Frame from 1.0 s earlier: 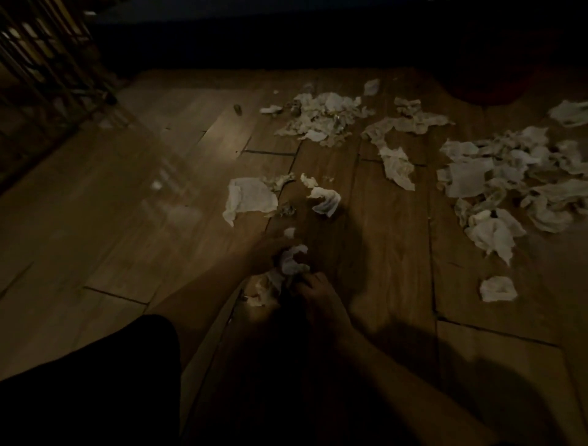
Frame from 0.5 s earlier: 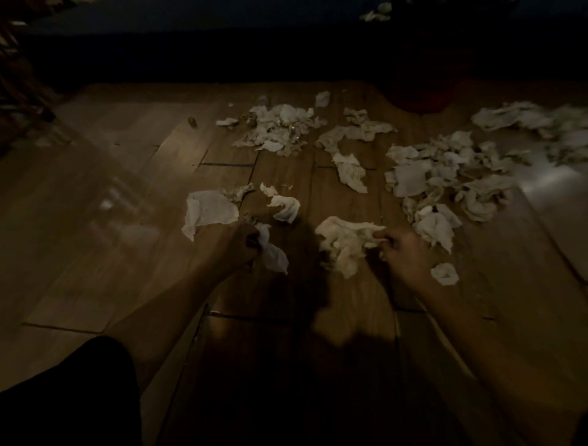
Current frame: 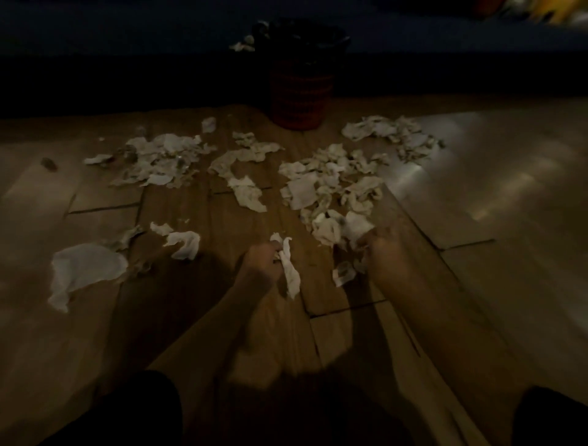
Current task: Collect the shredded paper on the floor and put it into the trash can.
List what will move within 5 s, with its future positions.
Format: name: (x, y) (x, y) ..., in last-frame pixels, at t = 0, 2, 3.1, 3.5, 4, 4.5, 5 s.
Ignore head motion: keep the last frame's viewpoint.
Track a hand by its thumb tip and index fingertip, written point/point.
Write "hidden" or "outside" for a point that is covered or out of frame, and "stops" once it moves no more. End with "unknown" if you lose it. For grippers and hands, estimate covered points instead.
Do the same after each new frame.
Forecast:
bunch of shredded paper: (333, 184) (356, 166) (345, 84) (309, 13) (318, 36) hidden hidden
bunch of torn tissue paper: (301, 190) (301, 190) (301, 190) (301, 190) (301, 190) (301, 190) (350, 168)
left hand: (283, 255)/(282, 248) (346, 160)/(342, 162) (330, 90)/(332, 85) (292, 4)/(295, 1) (304, 27)/(308, 22) (345, 122)/(344, 116) (350, 171)/(347, 175)
right hand: (364, 240)/(366, 250) (360, 205)/(358, 197) (365, 118)/(361, 106) (335, 25)/(332, 19) (317, 30)/(325, 16) (358, 127)/(358, 123) (369, 167)/(364, 163)

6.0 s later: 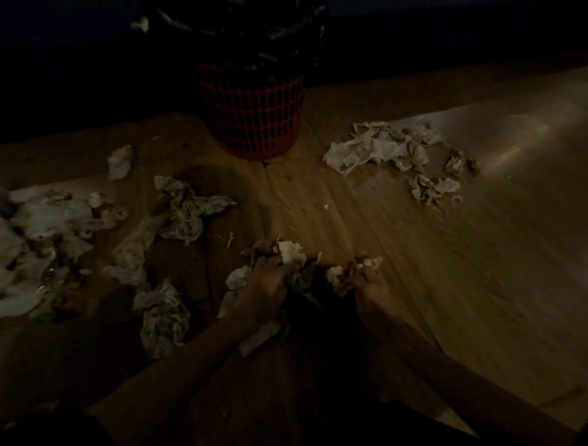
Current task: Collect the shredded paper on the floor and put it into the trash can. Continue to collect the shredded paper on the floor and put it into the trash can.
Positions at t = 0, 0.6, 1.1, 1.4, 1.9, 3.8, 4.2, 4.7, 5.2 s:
bunch of torn tissue paper: (294, 274) (225, 268) (194, 269) (179, 280) (165, 152) hidden hidden hidden hidden
small wad of paper scraps: (188, 210) (188, 210) (188, 210) (188, 210) hidden (228, 209) (249, 213) (252, 222) outside
left hand: (285, 279)/(293, 268) (205, 243)/(197, 236) (186, 338)/(175, 284) (168, 316)/(169, 299) (177, 169)/(167, 148) (254, 205)/(254, 201) (277, 232)/(275, 214) (263, 233)/(260, 226) outside
right hand: (351, 285)/(344, 282) (254, 307)/(252, 288) (254, 247)/(241, 241) (238, 268)/(232, 263) (242, 158)/(230, 155) (322, 211)/(312, 206) (321, 222)/(313, 221) (290, 197)/(283, 195) outside

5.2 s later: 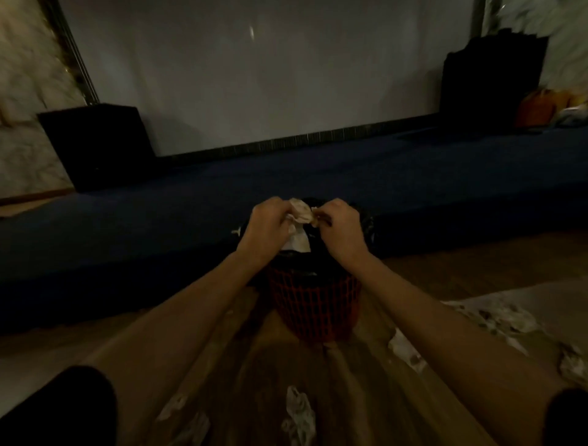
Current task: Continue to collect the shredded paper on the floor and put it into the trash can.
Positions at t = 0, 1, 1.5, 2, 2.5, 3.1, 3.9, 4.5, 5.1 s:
handful of paper strips: hidden hidden hidden outside outside (202, 443) (228, 428) (287, 221) hidden
left hand: (284, 220)/(291, 217) (297, 242)/(297, 245) unknown
right hand: (322, 221)/(319, 223) (297, 334)/(288, 321) unknown

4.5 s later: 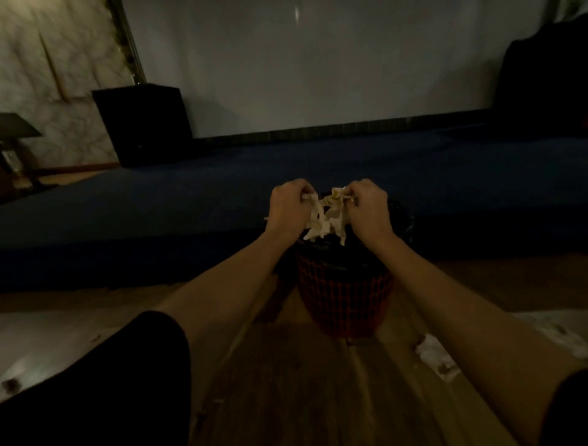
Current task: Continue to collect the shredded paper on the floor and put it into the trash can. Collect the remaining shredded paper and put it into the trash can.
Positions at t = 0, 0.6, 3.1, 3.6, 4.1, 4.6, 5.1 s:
left hand: (301, 200)/(313, 196) (308, 239)/(317, 231) outside unknown
right hand: (352, 198)/(350, 205) (355, 236)/(347, 232) unknown

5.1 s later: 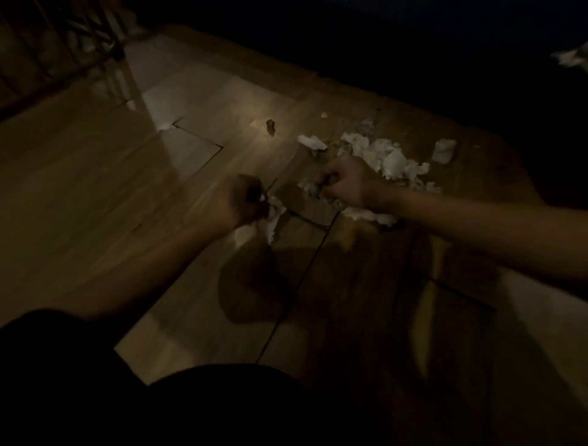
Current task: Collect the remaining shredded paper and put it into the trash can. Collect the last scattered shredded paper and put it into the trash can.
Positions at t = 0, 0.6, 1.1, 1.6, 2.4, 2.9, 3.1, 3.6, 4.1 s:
flat white tissue sheet: (266, 217) (353, 156) (297, 206) (365, 168) hidden hidden hidden hidden hidden
large clump of shredded paper: (386, 166) (386, 166) (386, 175) (380, 161) (395, 162) (406, 166) (432, 149) outside hidden
left hand: (263, 205)/(262, 202) (357, 143)/(353, 141) (311, 206)/(308, 198) (385, 162)/(374, 163) unknown
right hand: (324, 191)/(318, 188) (408, 191)/(402, 189) (367, 211)/(360, 194) (409, 155)/(404, 150) (449, 148)/(441, 139) (452, 164)/(444, 163) (480, 141)/(472, 138) outside outside

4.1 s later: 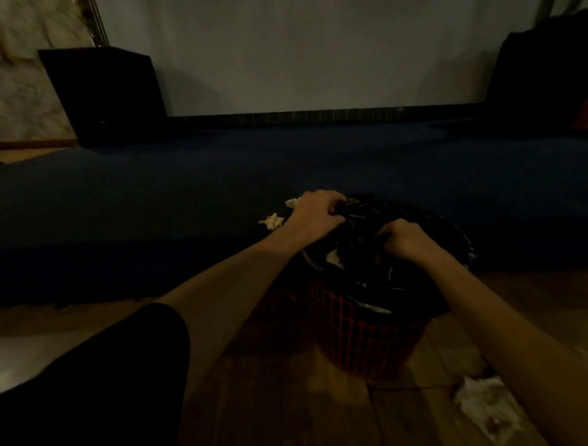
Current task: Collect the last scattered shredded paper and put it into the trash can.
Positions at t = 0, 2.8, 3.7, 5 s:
small white paper scrap: outside outside outside (244, 233)
left hand: (342, 219)/(345, 199) outside outside (220, 240)/(227, 237)
right hand: (382, 251)/(376, 248) outside outside (256, 238)/(254, 241)

